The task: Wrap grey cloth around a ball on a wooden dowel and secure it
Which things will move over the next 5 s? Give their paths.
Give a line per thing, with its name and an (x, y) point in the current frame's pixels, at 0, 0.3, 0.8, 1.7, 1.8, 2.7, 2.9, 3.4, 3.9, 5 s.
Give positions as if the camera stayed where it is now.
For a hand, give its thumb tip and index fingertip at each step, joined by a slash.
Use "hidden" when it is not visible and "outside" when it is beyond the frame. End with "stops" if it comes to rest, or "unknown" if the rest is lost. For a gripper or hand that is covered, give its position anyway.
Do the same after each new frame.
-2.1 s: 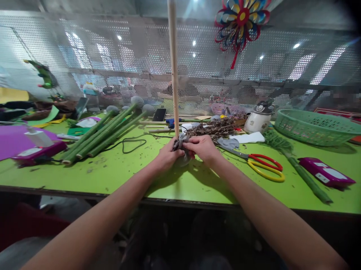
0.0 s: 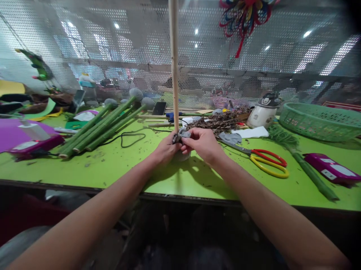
wooden dowel with grey cloth-wrapped ball: (180, 142) (177, 144) (179, 144) (177, 144) (176, 143) (177, 148) (178, 150) (180, 146) (181, 140) (177, 146)
right hand: (180, 140)/(183, 140) (182, 146)/(179, 132) (189, 144)/(181, 125) (190, 136)/(186, 134) (185, 139)/(183, 138) (178, 143)/(171, 142) (177, 146)/(171, 143) (177, 143)/(174, 144) (181, 137)/(178, 135) (174, 146)/(181, 126)

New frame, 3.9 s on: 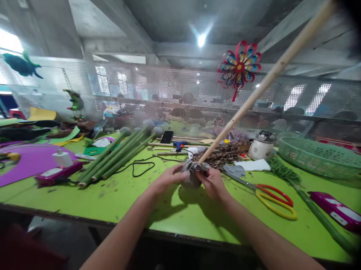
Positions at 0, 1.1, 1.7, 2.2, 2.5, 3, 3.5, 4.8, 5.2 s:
wooden dowel with grey cloth-wrapped ball: (193, 174) (188, 178) (191, 182) (195, 182) (193, 182) stops
right hand: (193, 171)/(190, 169) (186, 178)/(192, 160) (209, 169)/(203, 155) (193, 140)/(186, 147) (205, 132)/(195, 141) (200, 132)/(193, 142) (193, 135)/(186, 144) (198, 181)/(197, 184) (196, 183)/(194, 185)

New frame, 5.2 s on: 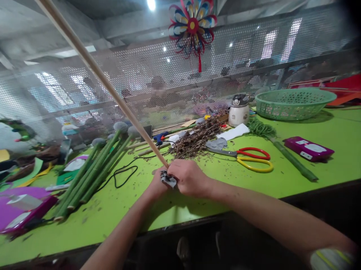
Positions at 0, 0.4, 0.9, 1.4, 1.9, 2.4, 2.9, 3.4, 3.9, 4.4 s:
wooden dowel with grey cloth-wrapped ball: (169, 179) (174, 181) (173, 180) (169, 181) (171, 182) (170, 183) (170, 181) (172, 184) (172, 188) (175, 190)
left hand: (181, 178)/(175, 179) (183, 177)/(183, 173) (183, 181)/(184, 174) (180, 186)/(182, 179) (181, 180)/(186, 173) (178, 178)/(185, 176) (176, 171)/(180, 166) (179, 173)/(179, 156) (185, 191)/(186, 160) (183, 193)/(169, 148)
right hand: (172, 178)/(171, 181) (184, 171)/(182, 170) (180, 177)/(179, 175) (175, 176)/(176, 179) (175, 180)/(175, 184) (182, 166)/(180, 168) (179, 182)/(173, 178) (177, 185)/(174, 181) (178, 183)/(179, 184) (175, 188)/(168, 183)

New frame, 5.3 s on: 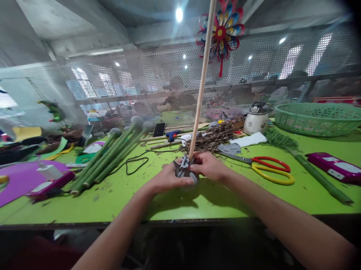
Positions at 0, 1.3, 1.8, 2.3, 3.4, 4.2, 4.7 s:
right hand: (187, 170)/(180, 165) (193, 160)/(192, 161) (193, 170)/(188, 169) (190, 163)/(192, 165) (186, 169)/(190, 174) (185, 165)/(188, 171) (192, 153)/(192, 159)

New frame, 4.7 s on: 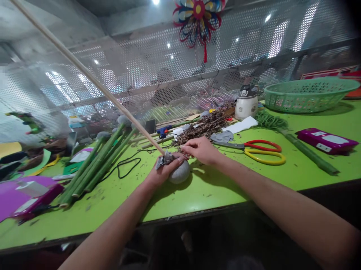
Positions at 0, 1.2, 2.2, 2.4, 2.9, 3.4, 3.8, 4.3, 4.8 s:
wooden dowel with grey cloth-wrapped ball: (176, 168) (167, 163) (166, 174) (168, 181) (177, 173) (185, 177) (183, 174) (171, 171) (165, 173)
left hand: (182, 159)/(186, 157) (172, 154)/(173, 150) (170, 158)/(171, 157) (173, 162)/(173, 163) (180, 162)/(184, 161) (182, 173)/(182, 143) (181, 172)/(173, 147) (172, 163)/(171, 156) (165, 161)/(174, 157)
right hand: (181, 148)/(182, 154) (181, 152)/(184, 161) (180, 177)/(185, 183) (187, 194)/(191, 199) (191, 204)/(192, 181) (187, 194)/(184, 176) (182, 184)/(173, 175) (175, 189)/(172, 175) (173, 184)/(168, 182)

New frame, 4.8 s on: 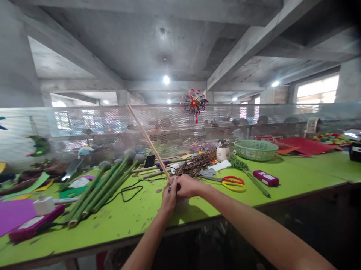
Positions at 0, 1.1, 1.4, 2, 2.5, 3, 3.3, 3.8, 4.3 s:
wooden dowel with grey cloth-wrapped ball: (174, 187) (183, 176) (182, 164) (168, 169) (172, 180) (173, 194) (167, 192) (172, 194) (177, 201)
left hand: (177, 178)/(180, 179) (166, 177)/(174, 186) (175, 177)/(186, 186) (165, 175)/(165, 180) (171, 188)/(168, 190) (172, 207)/(168, 209) (167, 207)/(164, 210) (172, 212)/(173, 204) (177, 223)/(174, 218)
right hand: (179, 196)/(175, 195) (188, 175)/(184, 173) (186, 168)/(180, 166) (163, 188)/(164, 185) (165, 204)/(165, 201) (165, 228)/(165, 221) (167, 236)/(162, 225) (168, 215)/(166, 214) (170, 214)/(160, 222)

